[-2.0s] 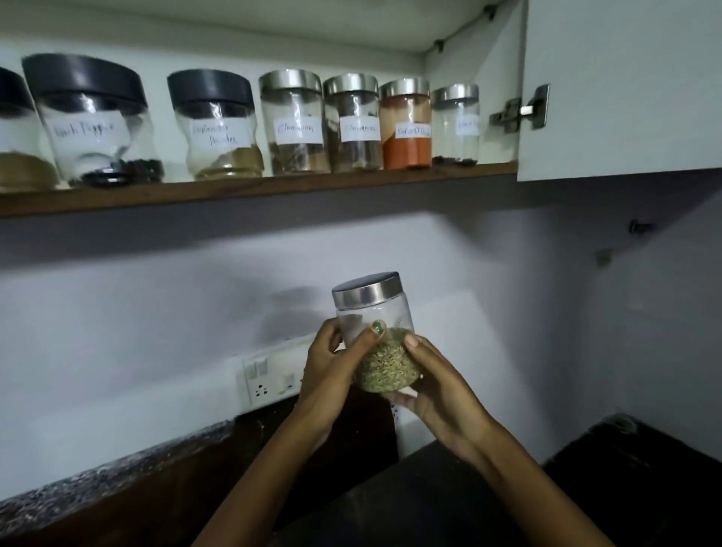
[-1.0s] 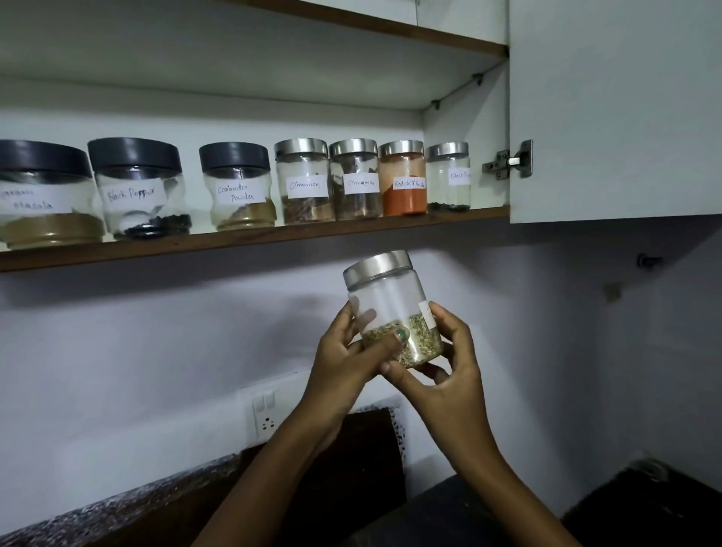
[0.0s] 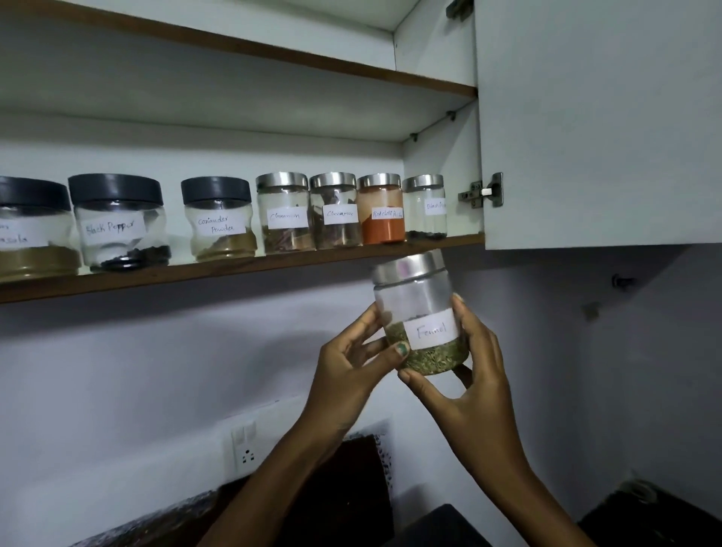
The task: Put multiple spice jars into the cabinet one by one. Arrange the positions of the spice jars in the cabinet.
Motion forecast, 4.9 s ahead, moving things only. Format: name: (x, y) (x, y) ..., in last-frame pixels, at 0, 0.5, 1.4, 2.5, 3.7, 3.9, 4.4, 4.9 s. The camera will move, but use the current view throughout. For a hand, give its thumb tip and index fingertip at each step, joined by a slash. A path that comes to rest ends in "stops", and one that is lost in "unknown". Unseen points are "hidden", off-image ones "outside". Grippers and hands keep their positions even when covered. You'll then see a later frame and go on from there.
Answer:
steel-lidded fennel jar: (421, 314) (501, 222) (464, 207) (441, 204) stops
black-lidded garam masala jar: (32, 229) (32, 229) (32, 229) (32, 229) (17, 237) (29, 238) (47, 242) (51, 243)
left hand: (402, 347)/(383, 298) (501, 260)/(482, 210) (463, 261)/(454, 214) (303, 210)/(301, 176) outside outside outside outside
right hand: (401, 374)/(453, 300) (475, 265)/(524, 204) (447, 228)/(480, 192) (348, 217)/(347, 194) (6, 220)/outside (17, 222)/outside (34, 226)/(21, 201) (34, 224)/(25, 208)

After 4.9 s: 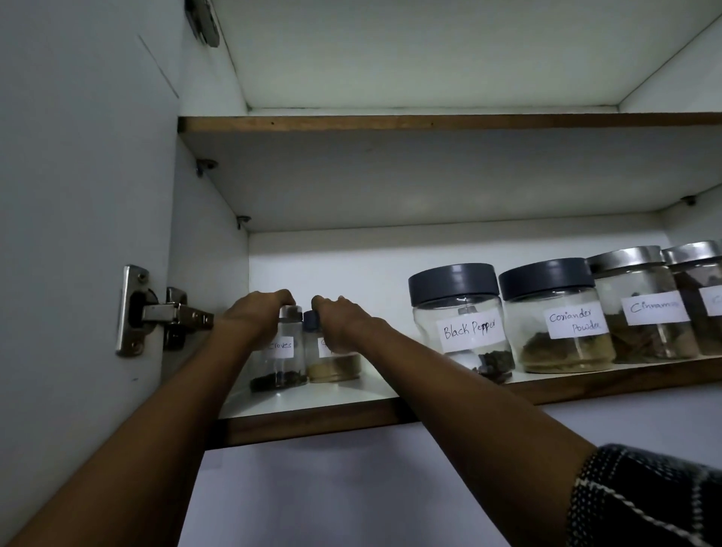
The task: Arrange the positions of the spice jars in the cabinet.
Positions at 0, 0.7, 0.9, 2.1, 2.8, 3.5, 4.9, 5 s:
black-lidded black pepper jar: (461, 324) (461, 324) (461, 324) (464, 328) (420, 335) (385, 340) (408, 328) (408, 328)
black-lidded coriander powder jar: (556, 316) (556, 316) (556, 316) (559, 317) (498, 325) (442, 335) (470, 344) (470, 344)
left hand: (263, 319)/(291, 301) (263, 330)/(284, 284) (294, 301)/(298, 263) (479, 262)/(469, 276) (425, 285)/(432, 286) (365, 319)/(391, 298) (608, 227)/(592, 223) (628, 233)/(617, 224)
right hand: (333, 328)/(323, 312) (315, 340)/(306, 295) (312, 302)/(306, 264) (594, 278)/(550, 270) (521, 293)/(490, 284) (451, 316)/(435, 309) (664, 202)/(641, 216) (704, 217)/(668, 227)

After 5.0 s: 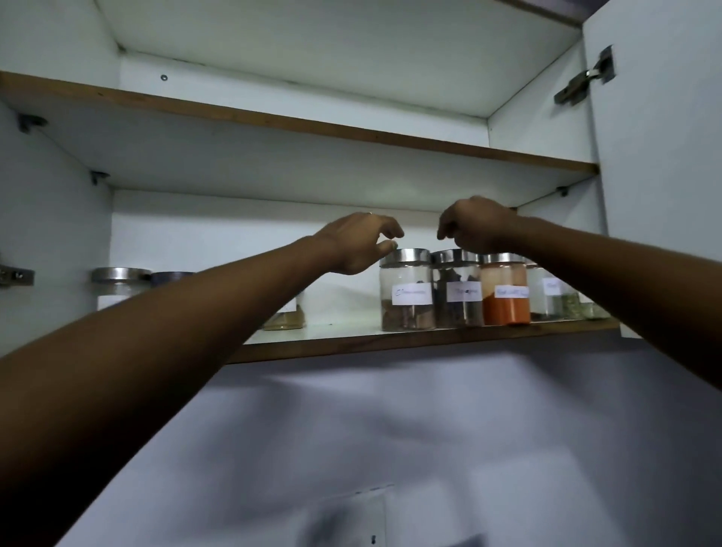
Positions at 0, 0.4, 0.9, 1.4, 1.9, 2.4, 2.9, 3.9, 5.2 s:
steel-lidded cinnamon jar: (407, 290) (410, 291) (376, 294) (339, 297) (329, 299) (331, 293) stops
steel-lidded cinnamon jar: (458, 289) (458, 290) (422, 293) (379, 295) (365, 298) stops
red chilli powder jar: (505, 290) (505, 290) (505, 290) (505, 290) (505, 290) (505, 290) (505, 290) (492, 291) (411, 297)
steel-lidded black pepper jar: (546, 291) (546, 291) (546, 291) (546, 291) (546, 291) (546, 291) (546, 291) (547, 288) (468, 299)
left hand: (396, 238)/(400, 229) (415, 244)/(422, 242) (373, 254)/(386, 251) (337, 267)/(349, 263) (325, 280)/(333, 263) (358, 263)/(355, 241) (462, 248)/(457, 230) (495, 253)/(492, 256) (400, 276)/(403, 260)
right hand: (453, 232)/(438, 235) (477, 265)/(470, 268) (435, 269)/(431, 271) (385, 280)/(382, 279) (372, 282)/(365, 279) (419, 247)/(404, 248) (560, 232)/(535, 233) (545, 276)/(524, 263) (446, 291)/(438, 279)

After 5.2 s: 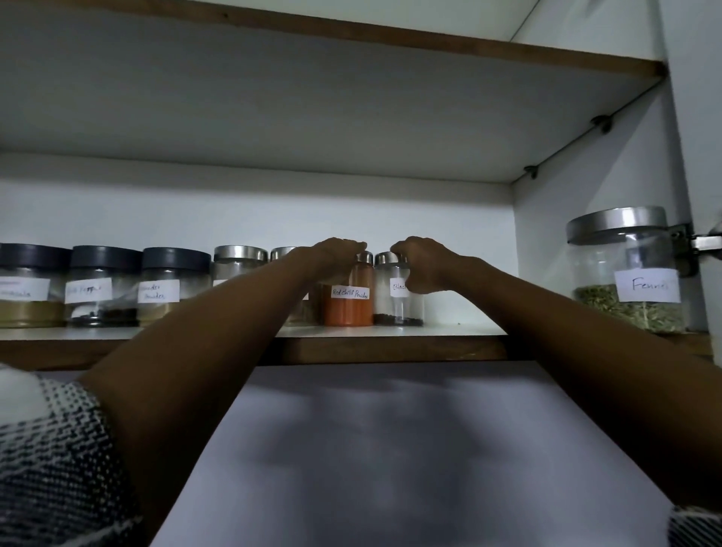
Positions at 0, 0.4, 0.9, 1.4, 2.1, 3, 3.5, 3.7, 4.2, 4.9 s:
steel-lidded fennel jar: (626, 272) (626, 272) (626, 272) (635, 273) (578, 278) (456, 288) (446, 290) stops
left hand: (348, 261)/(360, 240) (367, 244)/(363, 223) (574, 171)/(570, 176) (630, 202)/(648, 202) (562, 224)/(579, 215) (431, 256)/(454, 250) (424, 263)/(445, 248) (433, 255)/(448, 235) (497, 229)/(473, 240) unknown
right hand: (410, 282)/(401, 267) (433, 265)/(404, 233) (634, 149)/(599, 171) outside/(651, 198) (651, 236)/(589, 225) (489, 273)/(467, 259) (474, 284)/(457, 262) (480, 271)/(456, 237) (510, 236)/(498, 240) unknown

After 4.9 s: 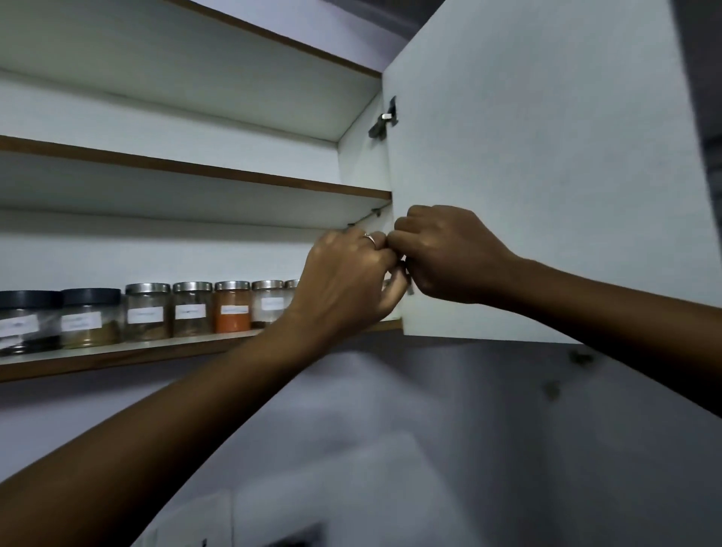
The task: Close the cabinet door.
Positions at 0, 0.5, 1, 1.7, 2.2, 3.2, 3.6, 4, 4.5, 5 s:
wood-grain cabinet door with white inside: (541, 169) (541, 169) (544, 138) (542, 141) (530, 150) (292, 164) (263, 184) (264, 193) (264, 197) (270, 200)
left hand: (392, 262)/(380, 272) (608, 290)/(584, 254) outside/(659, 240) (718, 299)/(624, 244) (683, 379)/(638, 233) (291, 391)/(274, 284) (216, 378)/(211, 310) (181, 384)/(190, 323) (196, 373)/(179, 317) (204, 376)/(179, 318)
right hand: (417, 249)/(407, 257) (632, 220)/(601, 221) (678, 248)/outside (679, 256)/(698, 197) (592, 272)/(622, 194) (245, 337)/(277, 257) (188, 376)/(220, 295) (168, 378)/(199, 305) (173, 377)/(198, 319) (182, 381)/(202, 322)

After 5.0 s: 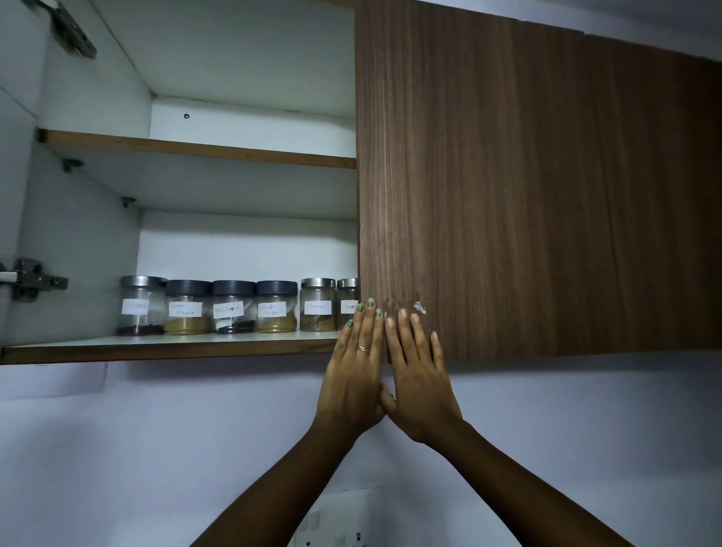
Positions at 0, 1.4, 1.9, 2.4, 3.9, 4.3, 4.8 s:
wood-grain cabinet door with white inside: (485, 186) (395, 88) stops
wood-grain cabinet door with white inside: (17, 164) (17, 164) (17, 164) outside (185, 158) (191, 161) (180, 165)
right hand: (373, 377)/(393, 318) outside unknown

